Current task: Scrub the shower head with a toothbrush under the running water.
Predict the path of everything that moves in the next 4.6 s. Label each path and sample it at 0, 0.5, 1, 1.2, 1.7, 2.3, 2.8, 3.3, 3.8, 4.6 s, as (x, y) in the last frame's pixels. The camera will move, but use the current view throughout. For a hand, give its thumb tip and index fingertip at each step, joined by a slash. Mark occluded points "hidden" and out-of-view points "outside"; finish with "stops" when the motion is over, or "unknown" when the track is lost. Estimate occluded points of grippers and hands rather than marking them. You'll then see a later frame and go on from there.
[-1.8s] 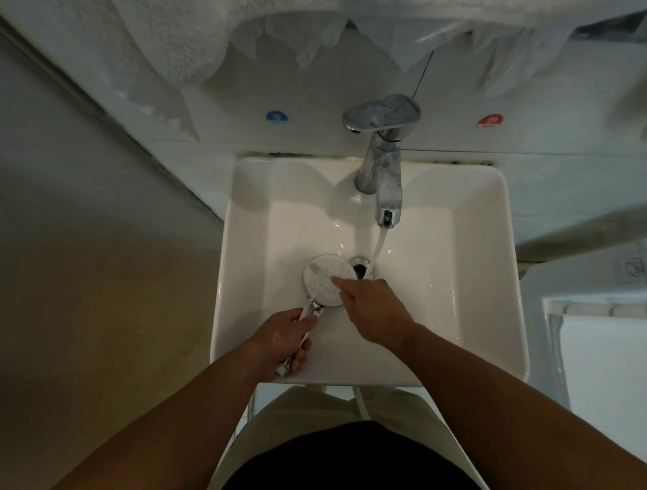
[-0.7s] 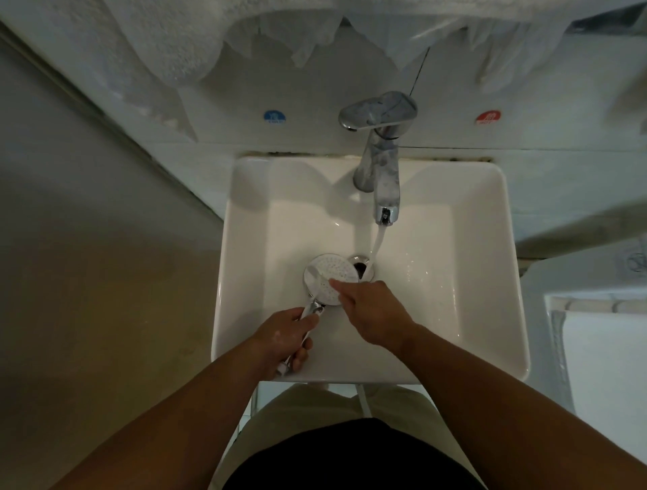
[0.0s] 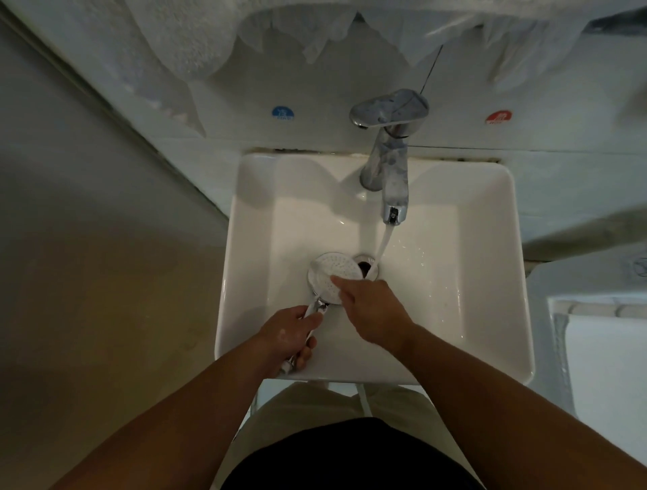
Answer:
pale toothbrush: (327, 275) (325, 269) (343, 305) (341, 304) (339, 309) (352, 302) (346, 304) (361, 293) (351, 300) (339, 310)
right hand: (342, 288)/(334, 274) (340, 284)/(333, 270) (363, 322)/(353, 303) (358, 320)/(349, 300) (357, 324)/(347, 305) (368, 319)/(359, 299) (365, 321)/(355, 302) (377, 310)/(369, 291) (367, 317)/(358, 297) (357, 326)/(347, 306)

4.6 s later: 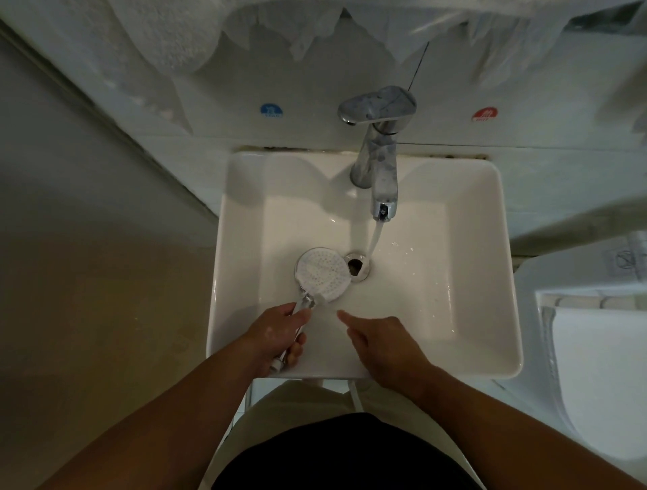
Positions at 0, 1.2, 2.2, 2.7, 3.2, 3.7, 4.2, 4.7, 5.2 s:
pale toothbrush: (332, 308) (339, 290) (328, 301) (345, 283) (346, 278) (325, 298) (349, 280) (335, 290) (330, 293)
right hand: (349, 323)/(339, 304) (355, 304)/(347, 287) (345, 315)/(336, 297) (361, 298)/(353, 280) (358, 293)/(352, 276) (341, 315)/(332, 295) (363, 293)/(354, 276) (349, 305)/(342, 286) (347, 306)/(339, 288)

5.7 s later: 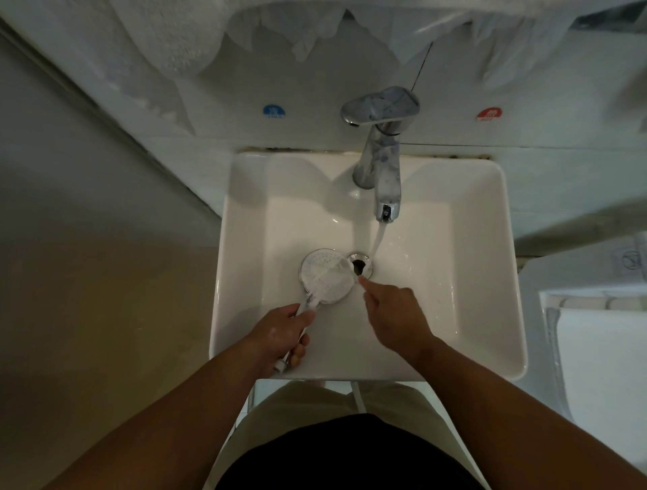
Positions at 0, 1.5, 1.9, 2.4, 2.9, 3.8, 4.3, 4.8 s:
pale toothbrush: (354, 272) (335, 279) (322, 286) (341, 272) (340, 267) (321, 281) (336, 258) (318, 283)
right hand: (367, 287)/(360, 271) (348, 292)/(340, 276) (338, 301)/(330, 286) (353, 285)/(347, 270) (351, 282)/(347, 267) (337, 295)/(329, 280) (348, 273)/(341, 257) (335, 296)/(327, 281)

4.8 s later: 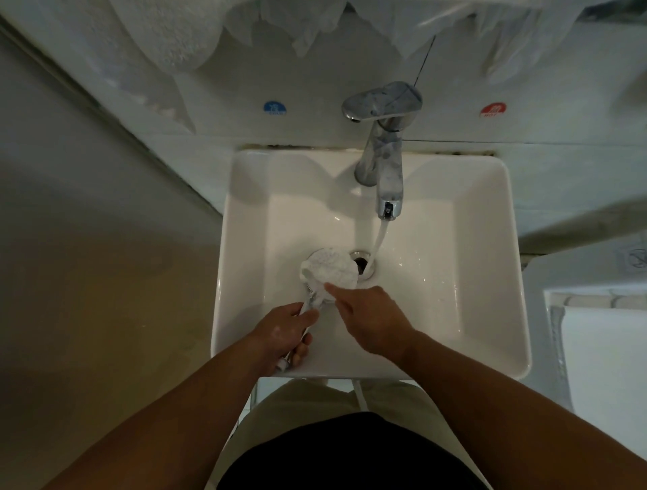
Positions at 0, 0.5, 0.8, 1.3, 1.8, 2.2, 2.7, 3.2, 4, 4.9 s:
chrome handheld shower head: (322, 285) (324, 287) (326, 288) (332, 289) (342, 285) (343, 284) (350, 282) stops
pale toothbrush: (319, 281) (347, 261) (356, 269) (343, 292) (379, 272) (369, 274) (382, 267) (365, 272) (352, 266) (355, 264)
left hand: (314, 309)/(320, 319) (316, 311)/(321, 320) (317, 312)/(321, 321) (321, 313)/(326, 321) (332, 308)/(335, 318) (334, 307)/(337, 317) (340, 303)/(345, 310) stops
right hand: (336, 294)/(329, 279) (357, 275)/(353, 259) (367, 284)/(361, 267) (359, 309)/(349, 289) (391, 289)/(384, 271) (384, 289)/(378, 272) (396, 282)/(390, 264) (380, 286)/(372, 269) (367, 280)/(358, 265) (369, 278)/(361, 263)

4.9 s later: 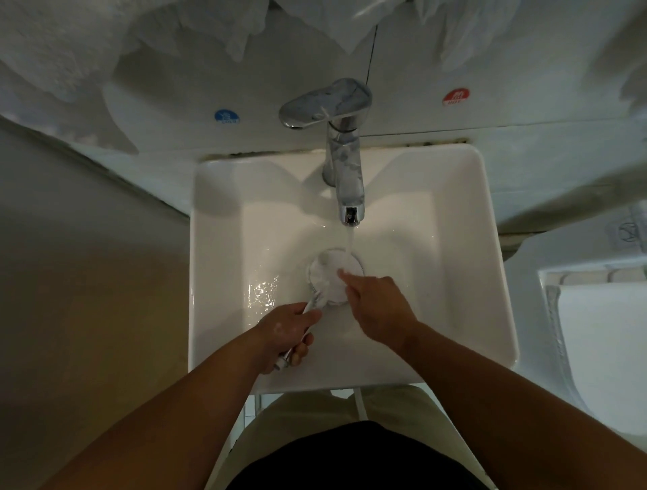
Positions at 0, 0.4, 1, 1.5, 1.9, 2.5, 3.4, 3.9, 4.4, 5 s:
chrome handheld shower head: (329, 287) (331, 286) (330, 286) (330, 279) (329, 279) (330, 265) (329, 264) (326, 267) (330, 279) (330, 279)
pale toothbrush: (334, 268) (326, 289) (333, 293) (344, 279) (346, 287) (358, 271) (366, 270) (346, 278) (366, 260) (348, 267)
left hand: (318, 310)/(324, 313) (318, 310)/(325, 316) (319, 310)/(324, 316) (319, 299)/(326, 304) (321, 301)/(326, 308) (325, 288)/(330, 299) (327, 284)/(327, 300) (322, 292)/(327, 302) (324, 302)/(327, 315) (324, 302)/(328, 315)
right hand: (349, 282)/(340, 266) (343, 303)/(333, 286) (354, 306)/(343, 287) (361, 296)/(354, 275) (362, 302)/(353, 281) (372, 289)/(365, 269) (380, 289)/(375, 268) (363, 297)/(355, 276) (380, 278)/(374, 258) (365, 282)/(355, 263)

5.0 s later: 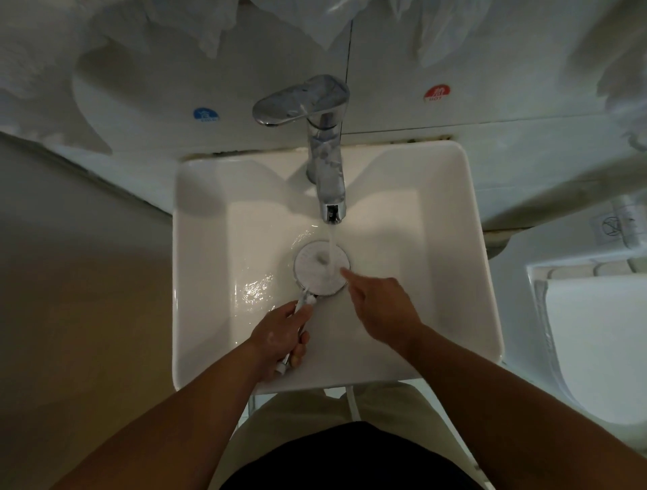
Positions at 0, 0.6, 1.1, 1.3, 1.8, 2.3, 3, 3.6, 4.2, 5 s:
pale toothbrush: (335, 266) (313, 269) (323, 271) (334, 265) (328, 287) (334, 284) (332, 306) (350, 287) (346, 290) (342, 266)
right hand: (351, 281)/(342, 262) (328, 284)/(319, 266) (340, 286)/(332, 268) (352, 280)/(344, 261) (347, 301)/(337, 281) (352, 301)/(343, 280) (353, 320)/(341, 298) (365, 305)/(357, 280) (365, 306)/(354, 285) (360, 280)/(352, 260)

